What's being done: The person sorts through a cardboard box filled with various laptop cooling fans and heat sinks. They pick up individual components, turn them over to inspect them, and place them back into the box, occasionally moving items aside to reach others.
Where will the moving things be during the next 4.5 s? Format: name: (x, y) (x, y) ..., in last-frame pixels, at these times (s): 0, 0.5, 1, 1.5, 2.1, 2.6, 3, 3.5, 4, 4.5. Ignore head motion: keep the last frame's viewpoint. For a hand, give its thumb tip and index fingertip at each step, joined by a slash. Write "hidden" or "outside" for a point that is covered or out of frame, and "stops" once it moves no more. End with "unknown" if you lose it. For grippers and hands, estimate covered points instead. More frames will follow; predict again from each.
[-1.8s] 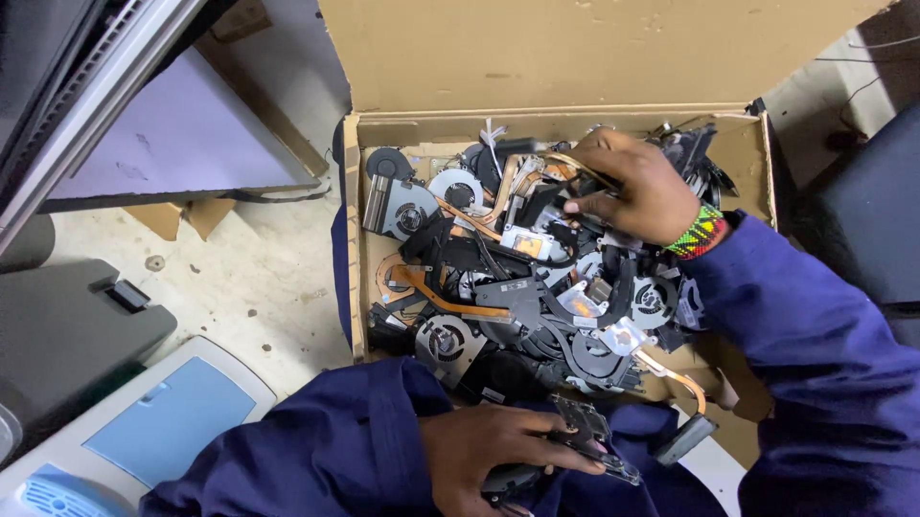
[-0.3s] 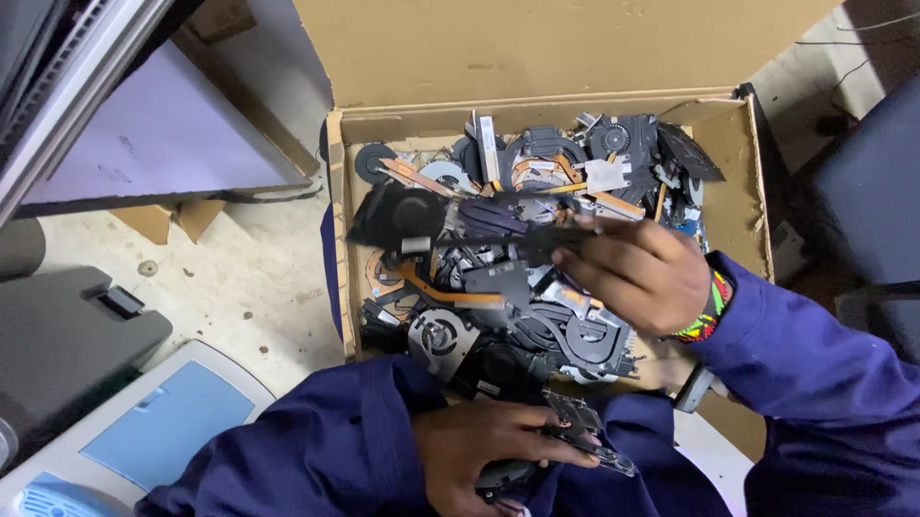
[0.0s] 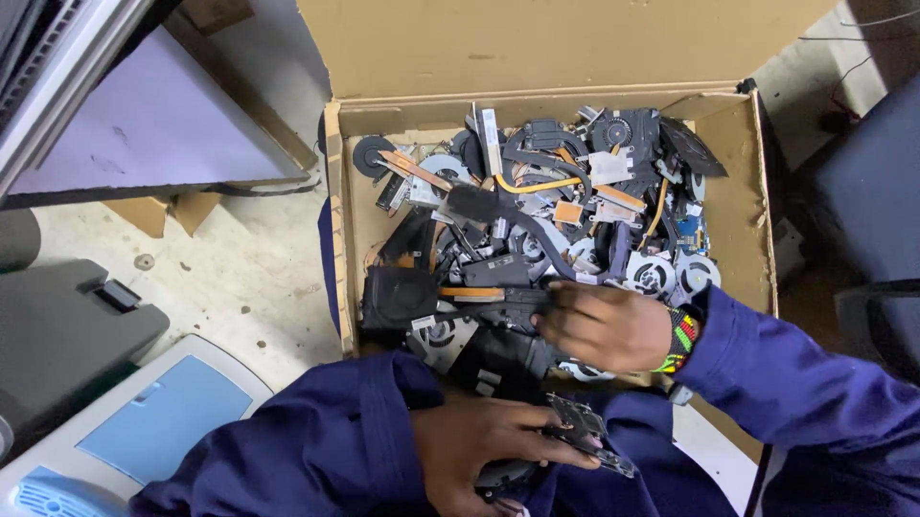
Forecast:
black fan with long heat pipe: (417, 299) (445, 251) stops
large flat black fan: (693, 146) (693, 146) (693, 146) (693, 146) (693, 146) (690, 147) (720, 171) (707, 168) (658, 210) (585, 245)
black fan with white connector: (503, 478) (512, 478) (516, 465) (526, 463) (534, 464) (543, 470) (538, 472) (534, 475) (529, 469) (524, 459)
bent copper heat pipe with fin block: (663, 359) (663, 359) (669, 303) (642, 289) (618, 296) (603, 300) stops
left hand: (525, 516)/(593, 462) (533, 515)/(599, 469) (538, 506)/(603, 460) (552, 505)/(614, 460) (564, 504)/(618, 461) outside/(622, 466) outside/(614, 472) outside/(617, 472) (552, 512)/(614, 464) (549, 503)/(612, 454)
right hand: (560, 339)/(541, 324) (660, 275)/(642, 218) (646, 304)/(620, 270) (641, 290)/(606, 279) (664, 262)/(636, 237) (647, 180)/(657, 119) (676, 250)/(653, 221) (722, 191)/(726, 164) (712, 217)/(688, 196) (606, 330)/(599, 304)

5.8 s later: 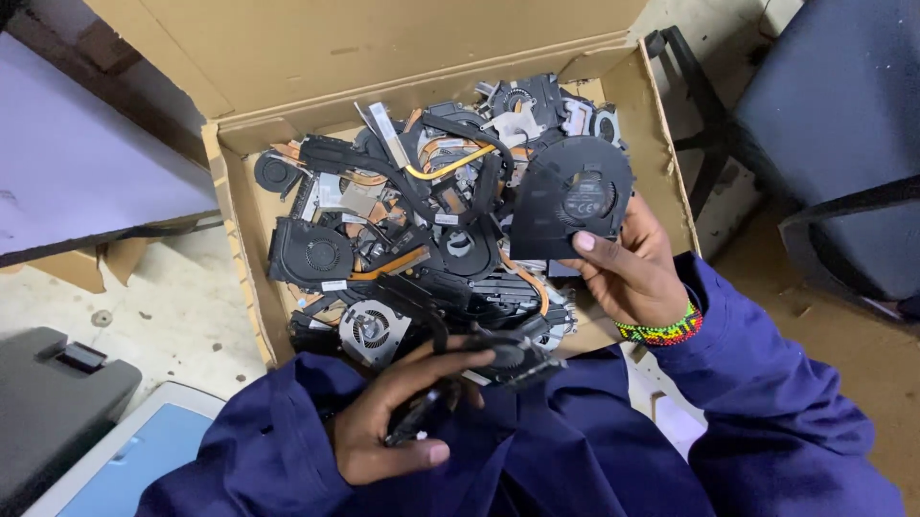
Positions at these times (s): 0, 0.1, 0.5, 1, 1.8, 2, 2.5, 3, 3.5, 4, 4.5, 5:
large flat black fan: (572, 198) (570, 202) (576, 194) (570, 196) (391, 374) (391, 373) (401, 350) (392, 357) (433, 371) (436, 369) (414, 372) (390, 355)
black fan with white connector: (420, 414) (420, 412) (387, 373) (379, 371) hidden hidden hidden hidden hidden hidden hidden hidden
black fan with heat sink and white label: (503, 355) (502, 349) (443, 271) (424, 255) (412, 181) stops
grey fan with ring opening: (605, 126) (605, 126) (605, 126) (605, 126) (605, 126) (605, 126) (605, 126) (587, 121) (638, 120) (545, 233) (521, 228) (521, 228)
left hand: (447, 452)/(488, 357) (443, 446)/(484, 350) (403, 401)/(408, 275) (397, 361)/(398, 261) (312, 347)/(400, 255) (375, 368)/(401, 254) (400, 370)/(401, 262) (344, 363)/(360, 349) (406, 369)/(411, 314) (403, 367)/(417, 306) (396, 365)/(413, 299) (362, 356)/(387, 283)
right hand: (580, 242)/(580, 185) (580, 245)/(580, 184) (585, 238)/(587, 190) (583, 239)/(585, 197) (475, 397)/(444, 354) (540, 318)/(532, 284) (625, 157)/(644, 102) (578, 160)/(589, 96) (703, 141)/(701, 76) (576, 233)/(554, 167) (523, 150)/(558, 75) (535, 258)/(525, 179)

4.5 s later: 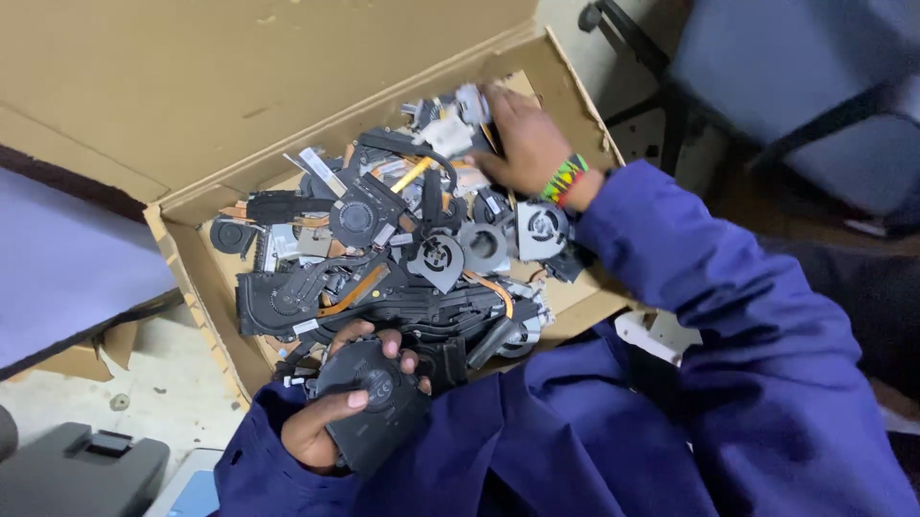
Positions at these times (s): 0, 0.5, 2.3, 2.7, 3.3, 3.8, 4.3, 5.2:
large flat black fan: (371, 402) (345, 392) hidden hidden (338, 332) (343, 332) (341, 333) (354, 332)
small silver and black fan: hidden hidden (572, 252) (583, 261) (553, 213) (575, 224) (578, 234) (583, 253)
left hand: (358, 398)/(367, 331) (321, 396)/(338, 320) unknown
right hand: (466, 160)/(482, 83) (502, 260)/(474, 187) (598, 283)/(598, 260) (618, 254)/(612, 233) (558, 259)/(556, 234) (576, 256)/(553, 191) (520, 241)/(517, 196) (594, 268)/(556, 198)

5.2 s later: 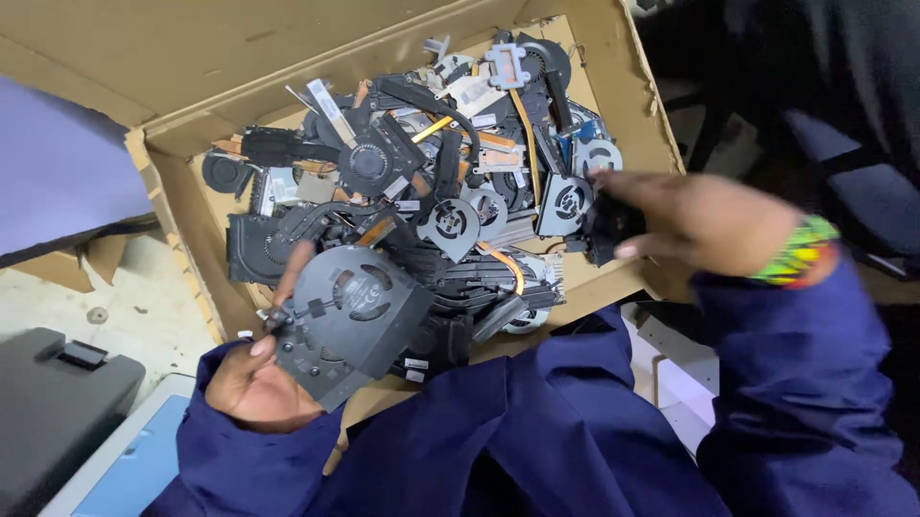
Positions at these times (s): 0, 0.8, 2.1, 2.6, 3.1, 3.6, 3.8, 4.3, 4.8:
large flat black fan: (359, 304) (347, 315) (328, 321) (341, 350) (335, 349) (323, 363) (312, 357) (321, 353) (342, 362)
black fan with white connector: (316, 366) (299, 382) (284, 390) (290, 415) (276, 416) (262, 416) (257, 423) (262, 419) (280, 411)
long heat pipe with metal plate: hidden (561, 104) (608, 171) (530, 222) (471, 261) (424, 291) hidden hidden hidden
curved yellow copper heat pipe: hidden hidden hidden hidden hidden hidden hidden (480, 109) (435, 118)
left hand: (268, 342)/(306, 247) (247, 357)/(302, 247) (239, 368)/(290, 255) (238, 395)/(303, 282) (224, 402)/(285, 286) (198, 423)/(271, 293) (187, 421)/(265, 287) (195, 406)/(276, 280) (217, 407)/(305, 285)
right hand: (623, 254)/(591, 170) (559, 76)/(555, 40) (690, 347)/(670, 325) unknown

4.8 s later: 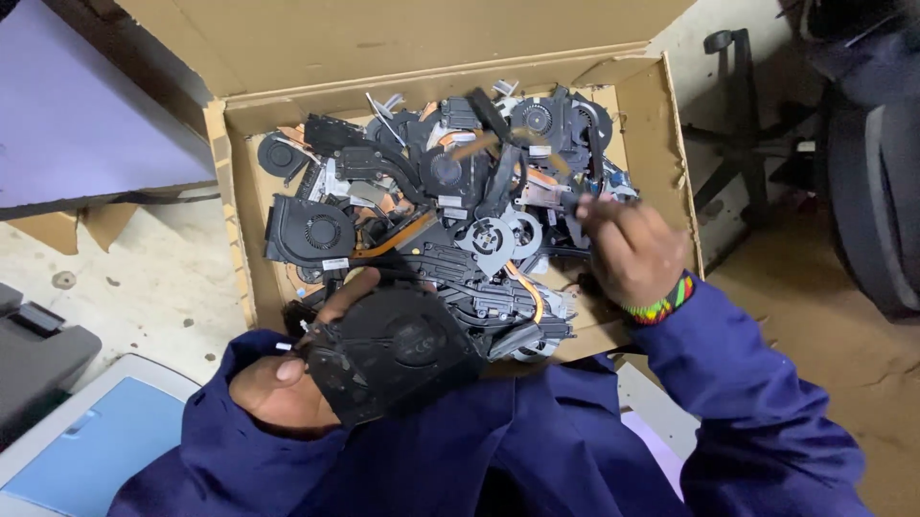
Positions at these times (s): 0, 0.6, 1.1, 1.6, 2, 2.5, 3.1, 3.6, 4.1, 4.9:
large flat black fan: (407, 349) (399, 373) (398, 354) (418, 356) (406, 345) (424, 391) (416, 372) stops
curved yellow copper heat pipe: (525, 148) (481, 229) (393, 255) stops
black fan with heat pipe and copper plate: (538, 121) (538, 121) (538, 121) (538, 121) (538, 121) (538, 121) (538, 121) (558, 119) (537, 117) (629, 159)
left hand: (293, 368)/(377, 271) (285, 401)/(376, 299) (285, 376)/(369, 276) (320, 371)/(399, 280) (299, 369)/(378, 269) (307, 418)/(411, 326) (304, 396)/(401, 300) (303, 399)/(400, 302) (309, 399)/(405, 303) (317, 397)/(410, 300)
right hand: (583, 213)/(593, 219) (618, 311)/(592, 327) (549, 245)/(517, 209) (461, 184)/(468, 107) (536, 199)/(507, 184) (460, 338)/(461, 329) (564, 170)/(569, 80) (615, 204)/(594, 118) (563, 248)/(567, 199) (804, 111)/(823, 166)

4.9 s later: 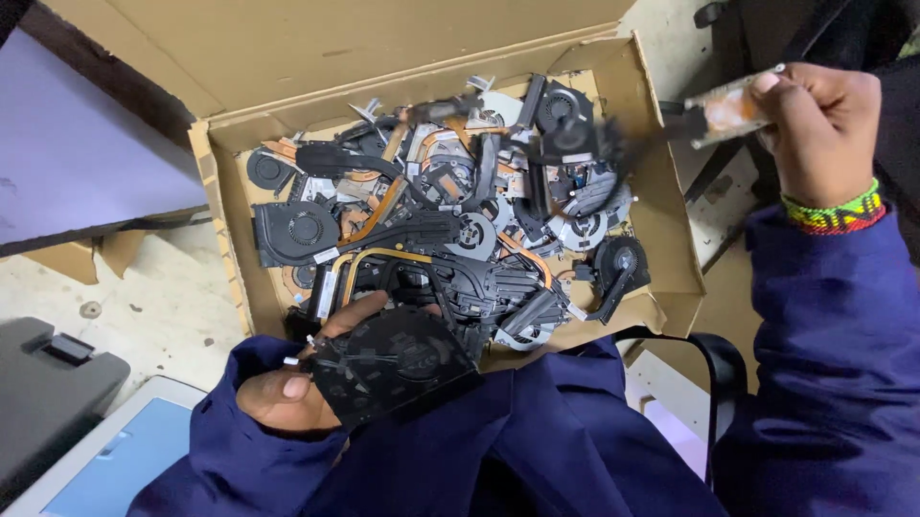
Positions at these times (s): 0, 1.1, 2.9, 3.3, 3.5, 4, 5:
black fan with long heat pipe: (305, 231) (305, 231) (305, 231) (305, 231) (305, 231) (274, 231) (449, 117)
large flat black fan: (401, 362) (398, 383) (418, 369) (421, 394) (420, 401) (431, 402) (435, 415)
black fan with heat pipe and copper plate: (604, 144) (574, 170) hidden hidden hidden hidden hidden
round black fan with label strip: hidden (535, 235) (504, 304) (508, 156) (498, 141) (498, 141) hidden
left hand: (298, 391)/(389, 296) (301, 405)/(402, 321) (355, 393)/(423, 308) (409, 430)/(444, 337) (411, 444)/(445, 349) (418, 439)/(462, 353) (420, 444)/(462, 351)
right hand: (770, 77)/(795, 130) (533, 245)/(520, 229) (556, 346)/(528, 349) (521, 217)/(528, 221) (496, 218)/(491, 184) (277, 270)/(239, 199) (444, 67)/(430, 18)

